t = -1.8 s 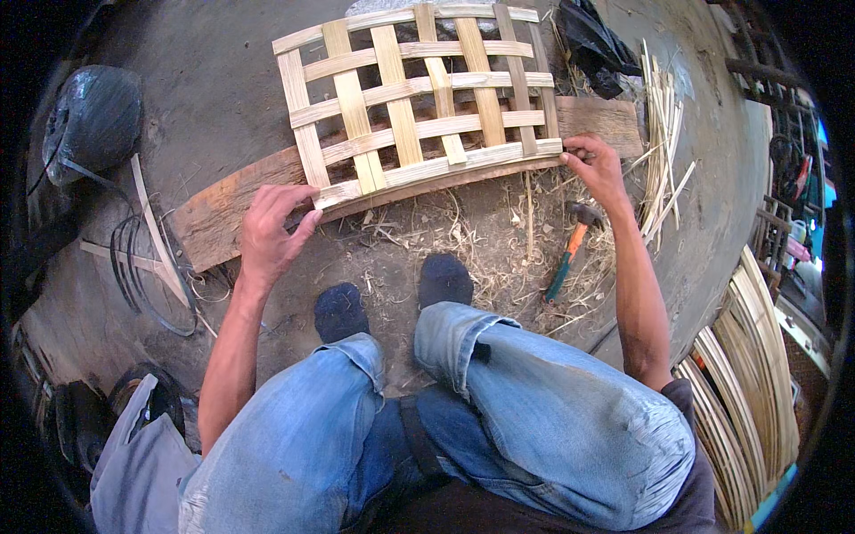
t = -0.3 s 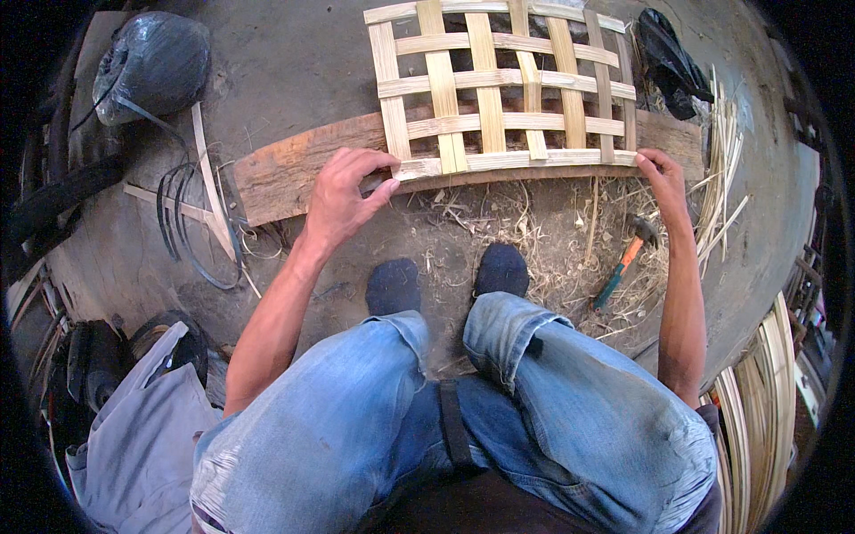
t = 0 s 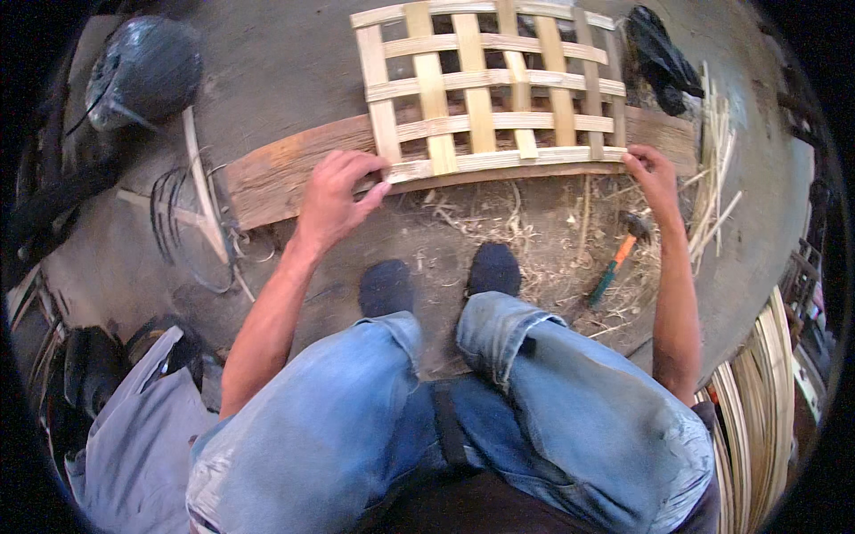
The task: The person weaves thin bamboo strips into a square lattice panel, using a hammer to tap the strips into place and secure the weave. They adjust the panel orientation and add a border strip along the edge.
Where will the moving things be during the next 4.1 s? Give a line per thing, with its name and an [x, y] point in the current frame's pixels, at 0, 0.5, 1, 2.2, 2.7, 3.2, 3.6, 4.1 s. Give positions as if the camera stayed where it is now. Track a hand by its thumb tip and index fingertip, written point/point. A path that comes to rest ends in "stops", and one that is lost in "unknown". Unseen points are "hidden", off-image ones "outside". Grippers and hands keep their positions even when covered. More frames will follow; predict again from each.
left hand: [379, 188]/[378, 166] [376, 191]/[376, 166] [375, 189]/[376, 166] [371, 194]/[373, 152] [375, 193]/[373, 144] [368, 186]/[363, 143] [363, 194]/[362, 154] [371, 190]/[373, 165]

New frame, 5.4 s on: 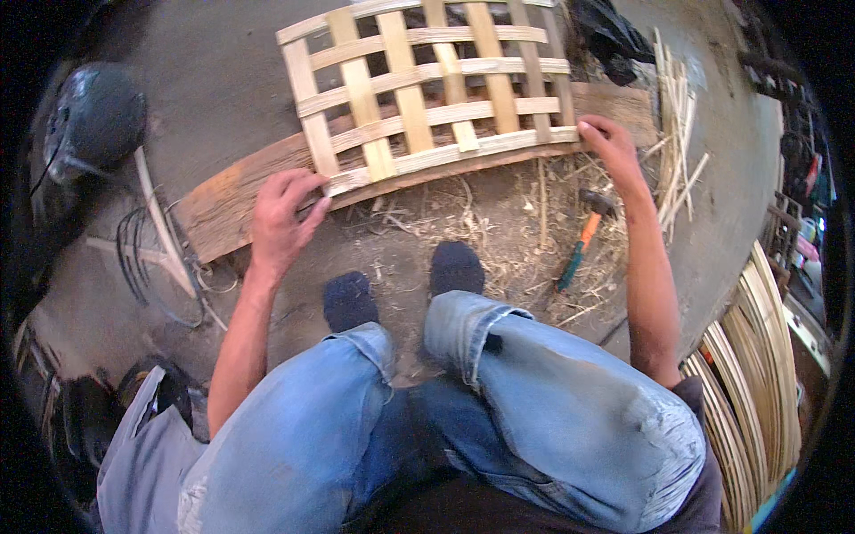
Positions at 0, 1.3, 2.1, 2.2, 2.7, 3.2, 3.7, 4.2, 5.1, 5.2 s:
claw hammer with orange and green handle: [588, 230] [586, 244] [569, 246] stops
bamboo edge strip: [452, 152] [430, 158] stops
left hand: [323, 202]/[319, 180] [405, 532]/outside [293, 274]/[283, 271] [302, 278]/[290, 275] [322, 279]/[317, 274] [377, 278]/[371, 269] [381, 272]/[373, 259] [335, 204]/[326, 180] stops
right hand: [582, 126]/[579, 122] [583, 254]/[588, 252] [423, 241]/[425, 231] [426, 244]/[427, 234] [427, 248]/[424, 237] [406, 277]/[398, 269] [401, 273]/[396, 261] [445, 185]/[445, 175] stops

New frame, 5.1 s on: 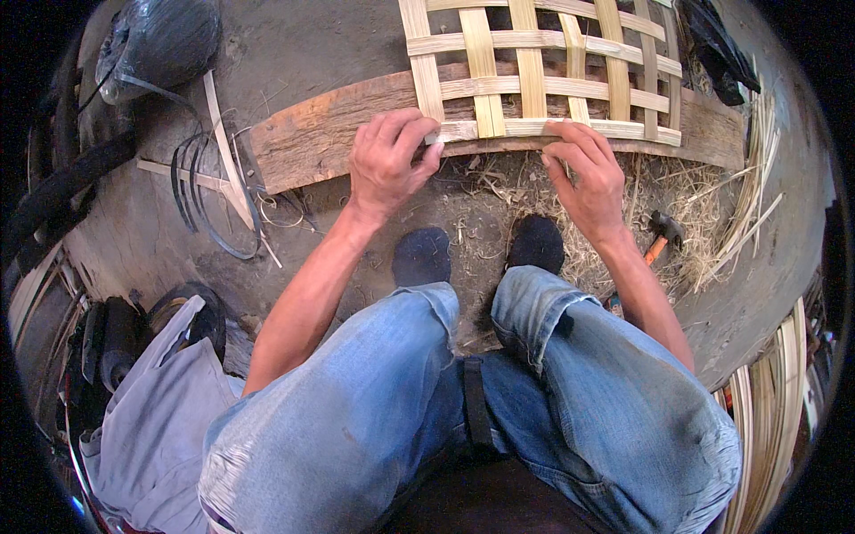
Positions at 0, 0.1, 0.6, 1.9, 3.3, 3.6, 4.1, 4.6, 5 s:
claw hammer with orange and green handle: [655, 248] [655, 248] [655, 248] [655, 248] [655, 248] [655, 248] [655, 248] [664, 293] [701, 272]
bamboo edge strip: [538, 128] [540, 124] [549, 122] [549, 101] [563, 124] [564, 125] [564, 123] [557, 124] [555, 121]
left hand: [432, 144]/[431, 127] [434, 144]/[432, 124] [414, 146]/[402, 116] [488, 509]/outside [430, 136]/[424, 127] [430, 137]/[424, 126] [430, 137]/[425, 127] [436, 135]/[431, 128] [430, 133]/[424, 126]
right hand: [550, 159]/[553, 149] [551, 158]/[554, 148] [553, 480]/[546, 478] [645, 274]/[646, 273] [644, 272]/[644, 271] [644, 272]/[643, 271] [646, 269]/[644, 270] [658, 292]/[656, 291] [687, 255]/[656, 265]

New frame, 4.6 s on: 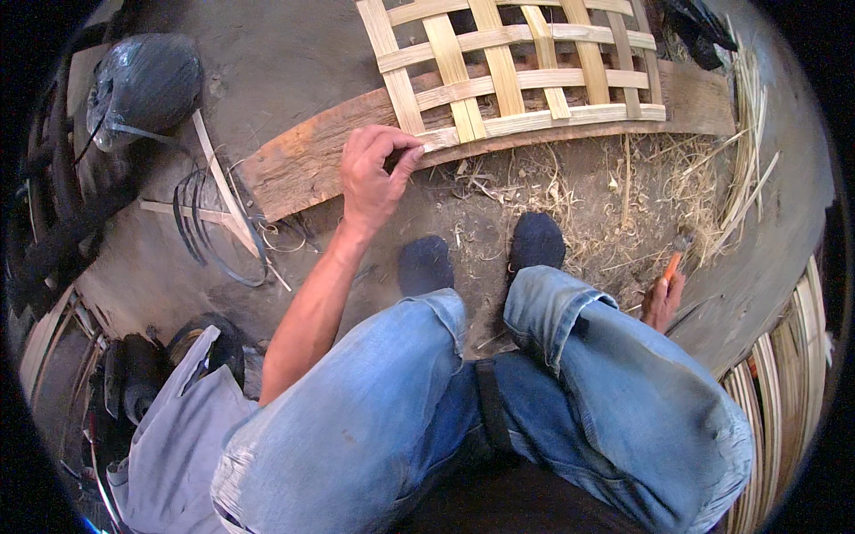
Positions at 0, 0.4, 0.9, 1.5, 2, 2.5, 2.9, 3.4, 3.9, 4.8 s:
claw hammer with orange and green handle: [669, 274] [678, 230] [507, 157] [483, 173] [511, 162] [512, 162] [658, 221] [646, 231] stops
bamboo edge strip: [530, 121] [529, 118] [523, 122] [515, 124] [566, 118] [570, 118] [517, 121] [531, 120] [523, 121] [514, 123]
left hand: [419, 150]/[412, 144] [412, 149]/[405, 143] [420, 150]/[412, 142] [415, 152]/[409, 142] [417, 155]/[410, 139] [389, 158]/[383, 139] [385, 144]/[381, 129] [376, 145]/[373, 126] [394, 145]/[388, 111] [408, 149]/[392, 108]
right hand: [666, 274]/[664, 272] [684, 232]/[655, 247] [515, 178]/[521, 160] [488, 190]/[487, 160] [506, 172]/[506, 140] [511, 174]/[514, 153] [658, 220]/[657, 227] [662, 186]/[666, 196] [654, 98]/[663, 97] [427, 150]/[424, 140]

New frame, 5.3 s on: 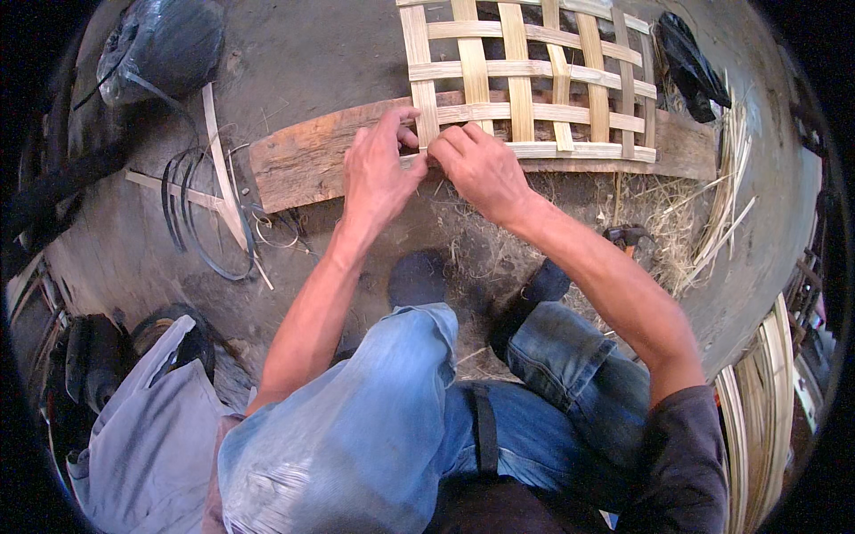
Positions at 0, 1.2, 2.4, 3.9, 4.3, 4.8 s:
woven bamboo lattice panel: [537, 73] [542, 75] [555, 80] [541, 77] stops
bamboo edge strip: [532, 150] [585, 151] [532, 148] stops
long pale bamboo strip: hidden hidden hidden [513, 162] [469, 239] [513, 191]
left hand: [420, 160]/[414, 118] [422, 161]/[418, 119] [391, 154]/[388, 112] [314, 136]/[323, 113] [319, 205]/[323, 175] [335, 180]/[338, 182]
right hand: [444, 164]/[439, 153] [444, 120]/[440, 108] [654, 521]/[646, 485] [636, 260]/[631, 269] [578, 280]/[579, 285] [655, 220]/[650, 210]

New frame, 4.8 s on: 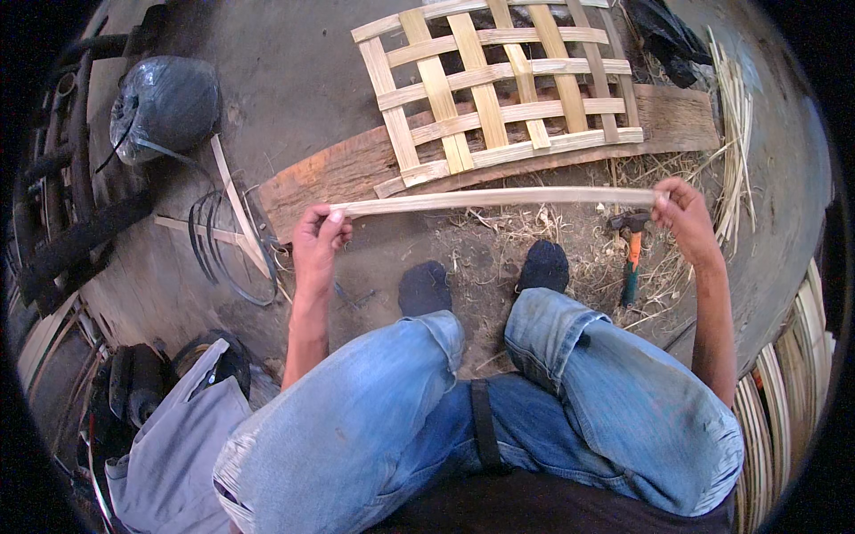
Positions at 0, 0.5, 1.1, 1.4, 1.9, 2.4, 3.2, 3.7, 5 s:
long pale bamboo strip: [497, 196] [518, 150] stops
left hand: [333, 210]/[337, 210] [372, 184]/[377, 188] [352, 189]/[358, 194] [362, 189]/[361, 195] [367, 191]/[363, 194] [370, 195]/[363, 186] [381, 195]/[372, 181] [405, 195]/[400, 164] [394, 195]/[387, 170]
right hand: [654, 201]/[649, 191] [658, 131]/[654, 124] [654, 126]/[651, 121] [653, 130]/[651, 126] [657, 129]/[655, 126] [656, 131]/[654, 126] [662, 133]/[660, 126] [668, 131]/[665, 124] [658, 132]/[655, 125]

